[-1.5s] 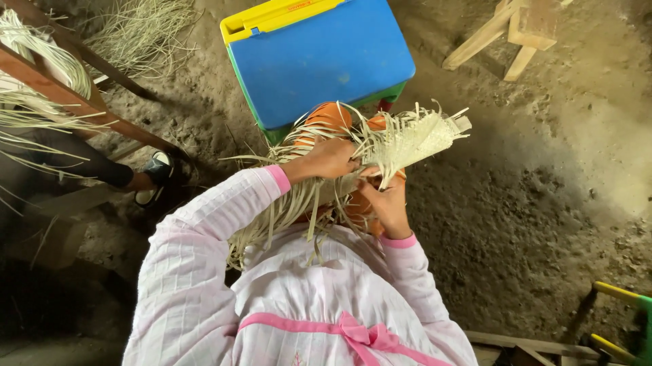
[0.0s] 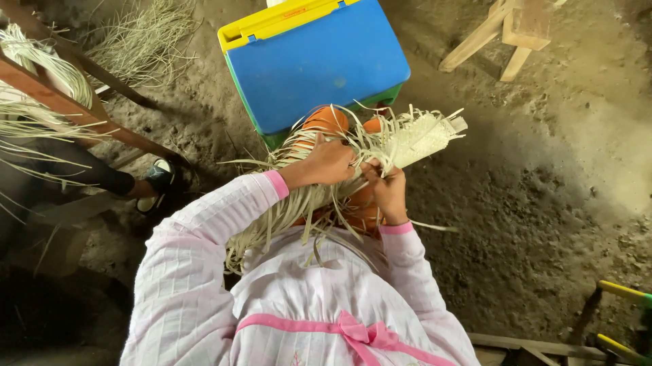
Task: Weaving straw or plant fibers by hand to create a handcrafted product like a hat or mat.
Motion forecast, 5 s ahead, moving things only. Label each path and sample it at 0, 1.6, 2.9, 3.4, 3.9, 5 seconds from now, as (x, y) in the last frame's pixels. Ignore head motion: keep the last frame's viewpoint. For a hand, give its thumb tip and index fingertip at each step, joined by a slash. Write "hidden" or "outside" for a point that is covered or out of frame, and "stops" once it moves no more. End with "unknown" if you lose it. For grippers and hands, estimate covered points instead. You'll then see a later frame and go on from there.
woven straw piece with loose strands: (351, 177) (350, 168) (348, 167) (345, 167) (346, 163) (322, 165)
left hand: (350, 171)/(342, 171) (360, 150)/(344, 156) (376, 44)/(358, 26) (332, 157)/(327, 155) (331, 152)/(329, 153) (303, 146)/(302, 150)
right hand: (362, 164)/(365, 164) (528, 276)/(538, 285) (360, 206)/(357, 184) (366, 163)/(354, 176) (356, 150)/(353, 163) (354, 169)/(367, 164)

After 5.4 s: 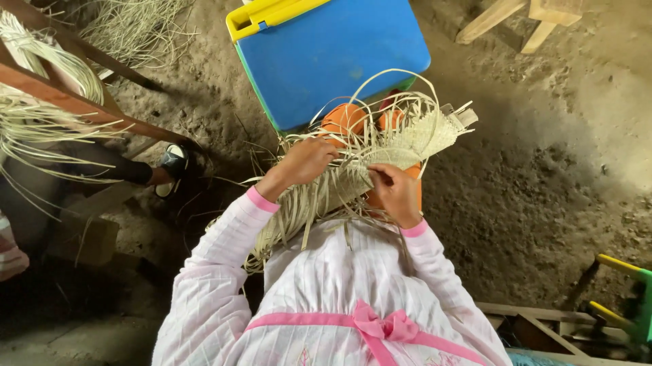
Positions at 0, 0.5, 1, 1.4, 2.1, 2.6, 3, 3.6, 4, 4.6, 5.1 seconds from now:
left hand: (335, 159)/(340, 162) (336, 168)/(338, 170) (330, 169)/(334, 175) (330, 169)/(336, 175) (338, 169)/(342, 170) (340, 165)/(341, 169) (344, 173)/(351, 172) (344, 175)/(348, 177) (352, 165)/(348, 161) (355, 174)/(359, 174) (357, 176)/(355, 179)
right hand: (367, 173)/(367, 167) (350, 159)/(352, 154) (350, 159)/(354, 161) (349, 163)/(352, 159) (353, 162)/(352, 156) (350, 187)/(350, 182) (347, 209)/(352, 204) (349, 218)/(351, 211) (352, 196)/(353, 186) (349, 206)/(353, 198) (349, 221)/(351, 196)

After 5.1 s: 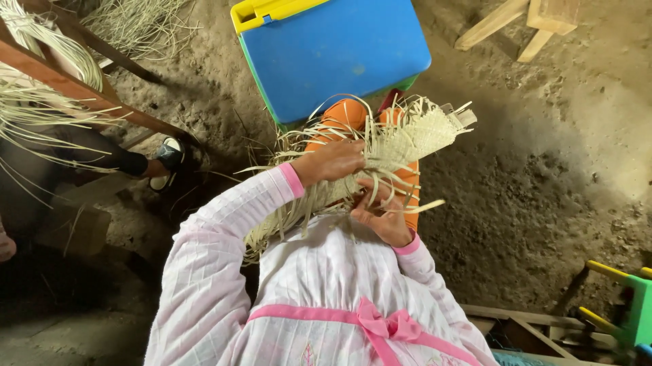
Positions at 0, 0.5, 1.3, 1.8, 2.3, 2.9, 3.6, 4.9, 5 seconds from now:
left hand: (357, 169)/(355, 172) (359, 155)/(358, 153) (373, 123)/(372, 119) (414, 34)/(412, 34) unknown
right hand: (349, 209)/(353, 184) (370, 162)/(370, 158) (359, 210)/(366, 205) (496, 249)/(497, 249) (483, 260)/(472, 259) (449, 205)/(468, 206) (432, 179)/(450, 165) (432, 173)/(468, 148) (431, 172)/(466, 147)

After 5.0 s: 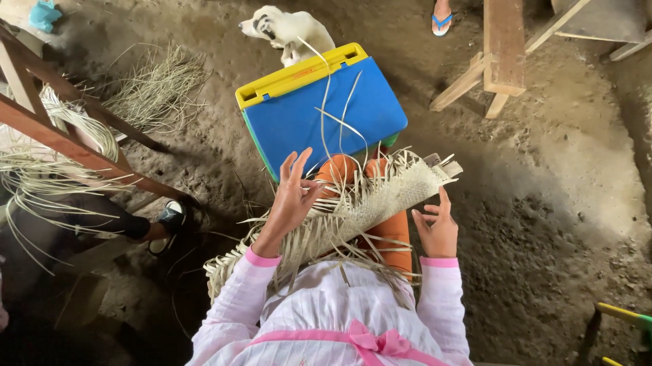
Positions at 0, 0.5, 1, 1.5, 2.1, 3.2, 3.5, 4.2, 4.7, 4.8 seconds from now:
woven straw piece with loose strands: (343, 217) (343, 217) (343, 217) (338, 219) (340, 215) (341, 221) (337, 222) (328, 224) (341, 219) (342, 219)
left hand: (322, 187)/(310, 148) (323, 190)/(310, 155) (327, 192)/(315, 155) (325, 196)/(325, 187) (327, 203)/(326, 212) (325, 210)/(326, 215) (324, 203)/(322, 208) (172, 158)/(177, 130) (327, 202)/(323, 209) (332, 205)/(329, 213)
right hand: (414, 213)/(442, 188) (409, 212)/(434, 186) (408, 214)/(431, 188) (390, 202)/(395, 194) (345, 223)/(351, 218) (346, 209)/(346, 204) (335, 209)/(332, 205) (335, 213)/(335, 207) (368, 212)/(367, 209) (362, 214)/(362, 210)

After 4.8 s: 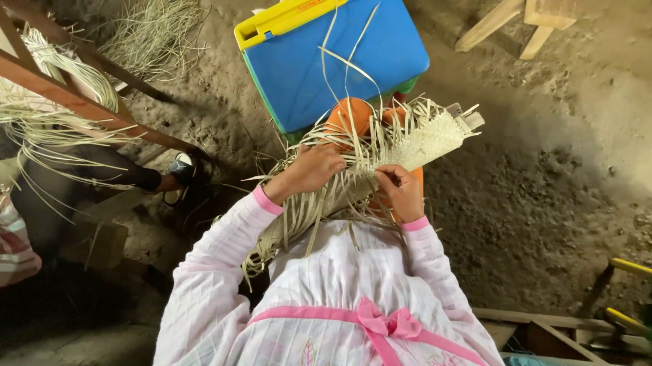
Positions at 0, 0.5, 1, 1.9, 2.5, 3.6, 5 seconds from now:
left hand: (343, 163)/(340, 171) (344, 166)/(343, 172) (346, 167)/(345, 177) (354, 176)/(356, 182) (353, 175)/(355, 182) (346, 175)/(339, 178) (355, 174)/(346, 177)
right hand: (376, 173)/(376, 168) (352, 181)/(351, 181) (344, 183)/(345, 185) (356, 182)/(351, 188) (356, 179)/(353, 183) (376, 159)/(367, 167) (353, 192)/(356, 188)

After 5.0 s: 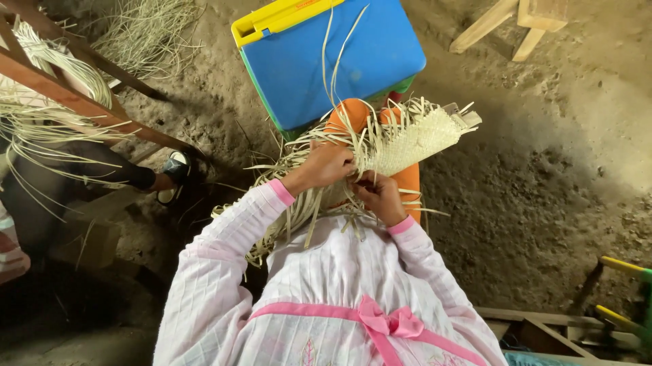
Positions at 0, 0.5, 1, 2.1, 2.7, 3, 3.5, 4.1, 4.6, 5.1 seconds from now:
right hand: (353, 187)/(356, 183) (356, 176)/(363, 180) (357, 174)/(358, 181) (356, 177)/(361, 179) (359, 174)/(363, 172) (358, 175)/(357, 184) (385, 144)/(383, 147) (367, 160)/(368, 156) (363, 182)/(369, 176) (359, 178)/(361, 177)

